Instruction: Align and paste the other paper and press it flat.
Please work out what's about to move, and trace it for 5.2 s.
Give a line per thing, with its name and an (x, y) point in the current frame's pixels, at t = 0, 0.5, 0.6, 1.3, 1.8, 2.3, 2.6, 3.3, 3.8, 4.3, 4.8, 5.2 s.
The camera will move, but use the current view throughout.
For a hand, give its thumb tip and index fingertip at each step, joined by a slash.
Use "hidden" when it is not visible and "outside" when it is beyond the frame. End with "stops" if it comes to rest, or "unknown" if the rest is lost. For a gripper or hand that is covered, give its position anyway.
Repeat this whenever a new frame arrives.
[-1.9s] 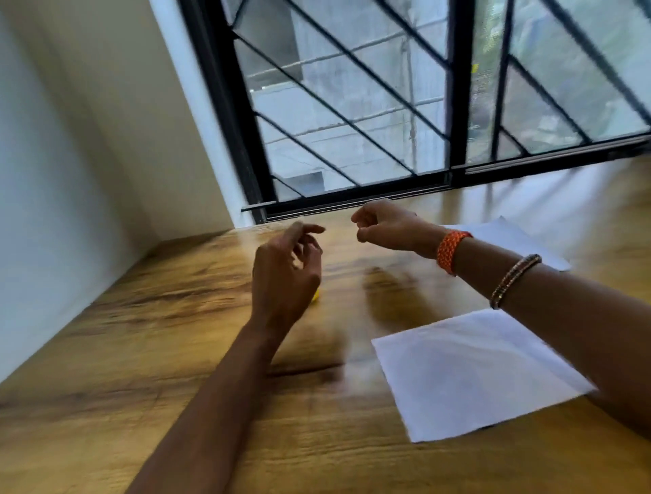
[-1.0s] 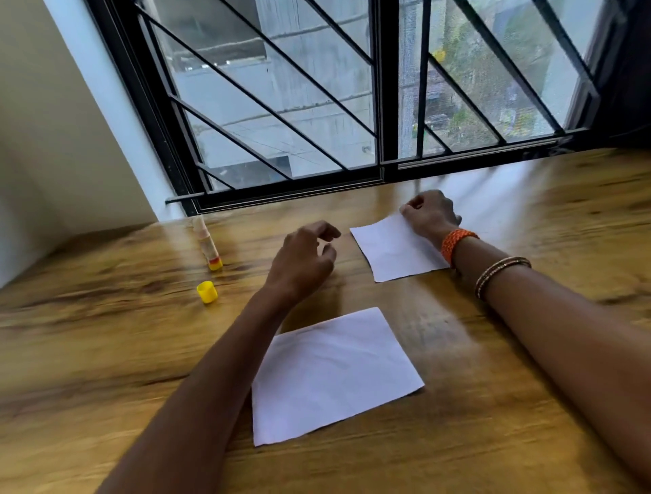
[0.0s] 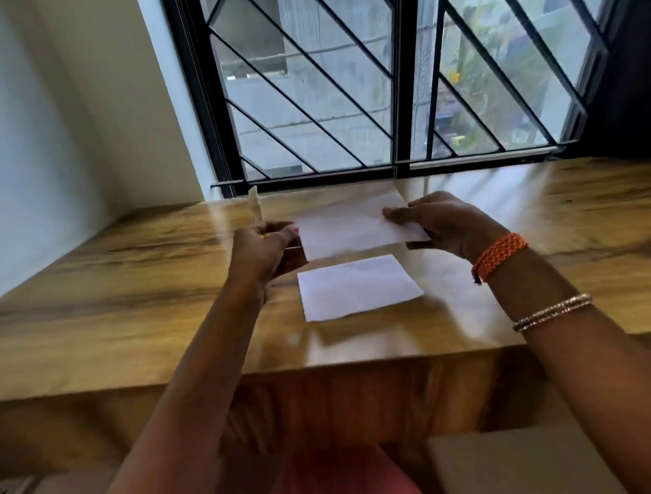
white paper sheet: (356, 224) (356, 271) (357, 274) (353, 282) (355, 283) (352, 286) (351, 282) (352, 280) (355, 276) (359, 273) (354, 272) (352, 276)
left hand: (296, 224)/(296, 224) (285, 252)/(280, 254) (284, 252)/(281, 254) (289, 256)/(280, 254) (305, 284)/(306, 262) (314, 292)/(315, 273) (302, 288)/(306, 262) (301, 275)/(305, 268) (312, 270)/(304, 272) (305, 268)/(296, 270) stops
right hand: (380, 213)/(391, 216) (382, 247)/(393, 246) (382, 250)/(395, 250) (377, 257)/(393, 254) (376, 258)/(390, 259) (376, 258)/(390, 260) (378, 255)/(391, 259) (380, 259)/(391, 265) (384, 253)/(391, 254) (388, 250)/(396, 256) (382, 251)/(388, 260) (380, 251)/(386, 260)

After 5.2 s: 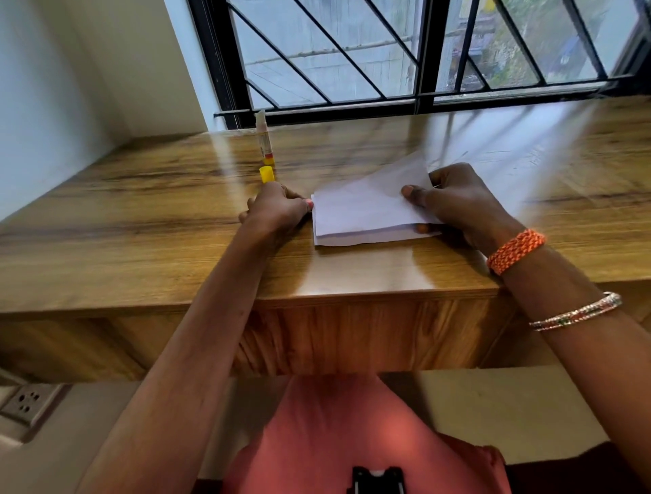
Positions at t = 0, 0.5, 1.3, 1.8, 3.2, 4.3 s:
white paper sheet: (372, 204) (370, 209) (366, 208) (365, 212) (375, 221) (373, 220)
left hand: (311, 202)/(312, 206) (321, 201)/(310, 204) (312, 198)/(306, 199) (315, 193)/(306, 197) (339, 227)/(333, 200) (340, 226)/(327, 198)
right hand: (399, 185)/(406, 195) (398, 186)/(406, 194) (393, 191)/(407, 180) (404, 179)/(411, 201) (403, 197)/(427, 169) (381, 208)/(402, 185)

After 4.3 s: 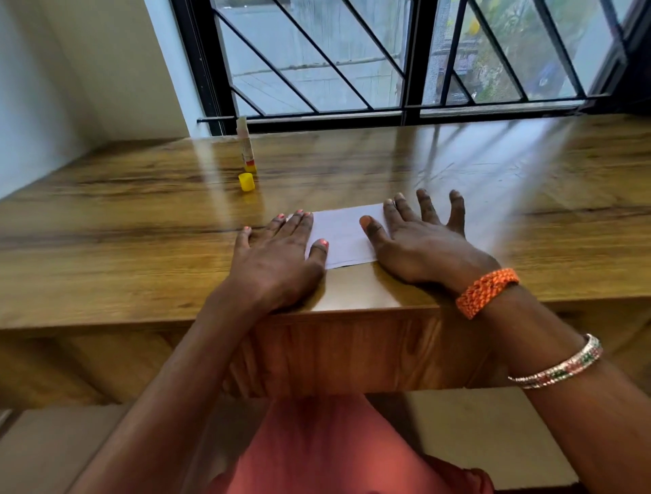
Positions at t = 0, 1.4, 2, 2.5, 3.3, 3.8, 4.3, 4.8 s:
white paper sheet: (351, 235) (351, 235) (351, 235) (351, 235) (351, 235) (351, 235) (354, 230) (437, 223)
left hand: (320, 236)/(308, 207) (313, 233)/(309, 209) (307, 234)/(300, 196) (320, 254)/(318, 217) (313, 247)/(308, 218) (300, 208)/(298, 190) (295, 205)/(290, 208) (368, 188)/(377, 191)
right hand: (363, 218)/(386, 195) (361, 249)/(359, 231) (386, 233)/(401, 214) (271, 220)/(276, 194) (374, 204)/(383, 182) (391, 173)/(397, 178) (385, 198)/(383, 194) (454, 178)/(451, 179)

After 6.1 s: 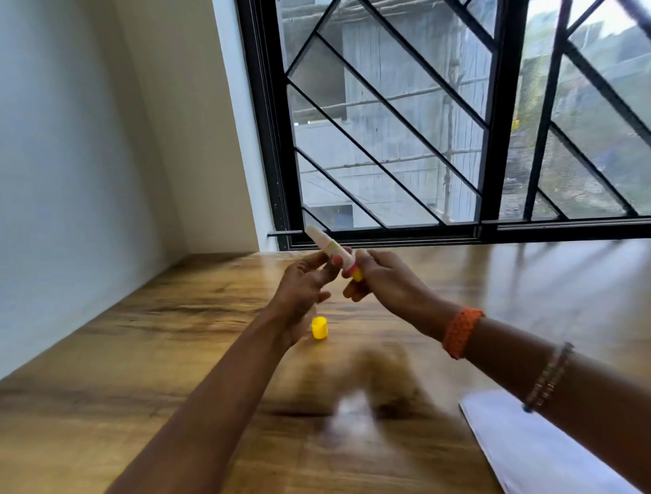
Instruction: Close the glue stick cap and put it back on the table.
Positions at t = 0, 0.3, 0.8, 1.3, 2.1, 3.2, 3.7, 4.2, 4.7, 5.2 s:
glue stick: (334, 252) (392, 249) (416, 283) (418, 290) (416, 286) (424, 295) (422, 301) (416, 297) (429, 311) (425, 299)
left hand: (343, 257)/(354, 255) (397, 252)/(415, 253) (426, 275)/(428, 287) (418, 276)/(416, 292) (418, 274)/(418, 288) (424, 280)/(430, 294) (419, 285)/(421, 294) (416, 293)/(414, 290) (421, 282)/(431, 307) (416, 276)/(415, 288)
right hand: (355, 248)/(340, 272) (415, 263)/(429, 259) (445, 305)/(445, 303) (426, 313)/(440, 303) (428, 305)/(451, 302) (441, 315)/(446, 301) (433, 315)/(447, 306) (437, 306)/(447, 303) (435, 324)/(440, 312) (454, 302)/(436, 303)

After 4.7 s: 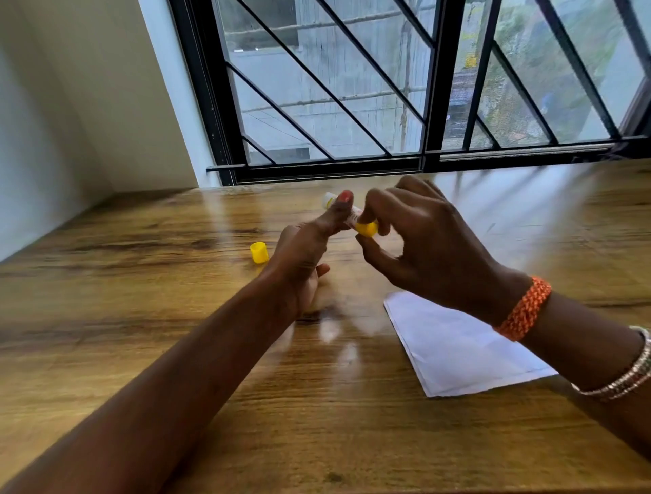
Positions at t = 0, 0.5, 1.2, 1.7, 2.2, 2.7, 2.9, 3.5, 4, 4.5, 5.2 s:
glue stick: (351, 214) (348, 204) (342, 204) (345, 206) (345, 200) (354, 196) (352, 202) (345, 200) (347, 201) (351, 208) (351, 198)
left hand: (349, 193)/(361, 219) (345, 188)/(348, 203) (342, 195)/(347, 203) (344, 192)/(348, 205) (342, 185)/(351, 198) (345, 186)/(354, 195) (344, 185)/(353, 205) (337, 194)/(344, 198) (338, 196)/(346, 199) (344, 184)/(360, 205) (345, 186)/(362, 200)
right hand: (361, 231)/(364, 217) (378, 209)/(362, 211) (364, 203)/(353, 229) (355, 225)/(372, 207) (361, 214)/(373, 205) (357, 210)/(380, 211) (376, 208)/(362, 221) (357, 221)/(370, 216) (354, 217)/(370, 209) (361, 218)/(374, 215) (356, 207)/(382, 211)

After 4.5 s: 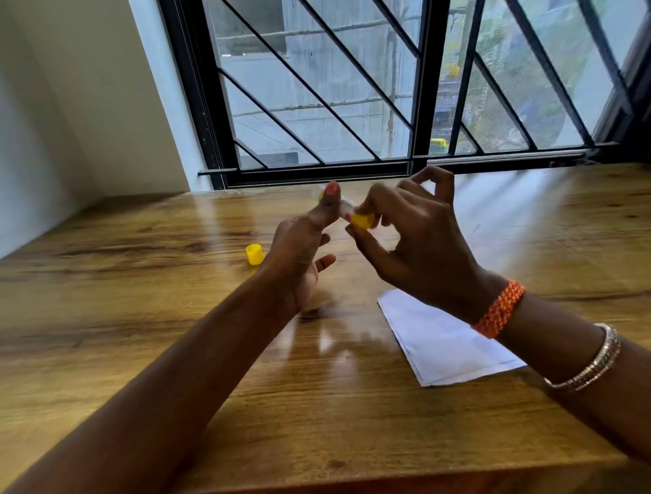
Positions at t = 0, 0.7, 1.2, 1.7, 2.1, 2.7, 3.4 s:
white paper sheet: (453, 335) (453, 335) (453, 335) (453, 335) (453, 335) (453, 335) (406, 266)
glue stick: (346, 210) (346, 200) (237, 199) (220, 208) (266, 221) (339, 252) (291, 233)
yellow glue stick cap: (254, 254) (254, 254) (254, 254) (234, 259) (293, 215) (291, 211) (288, 207)
left hand: (339, 186)/(353, 207) (340, 188)/(355, 202) (252, 188)/(241, 188) (237, 213)/(226, 202) (274, 226)/(273, 210) (344, 253)/(347, 238) (289, 240)/(302, 229)
right hand: (356, 219)/(368, 216) (351, 209)/(376, 212) (267, 257)/(278, 243) (220, 271)/(230, 252) (280, 228)/(290, 216) (335, 246)/(366, 275) (383, 203)/(379, 199)

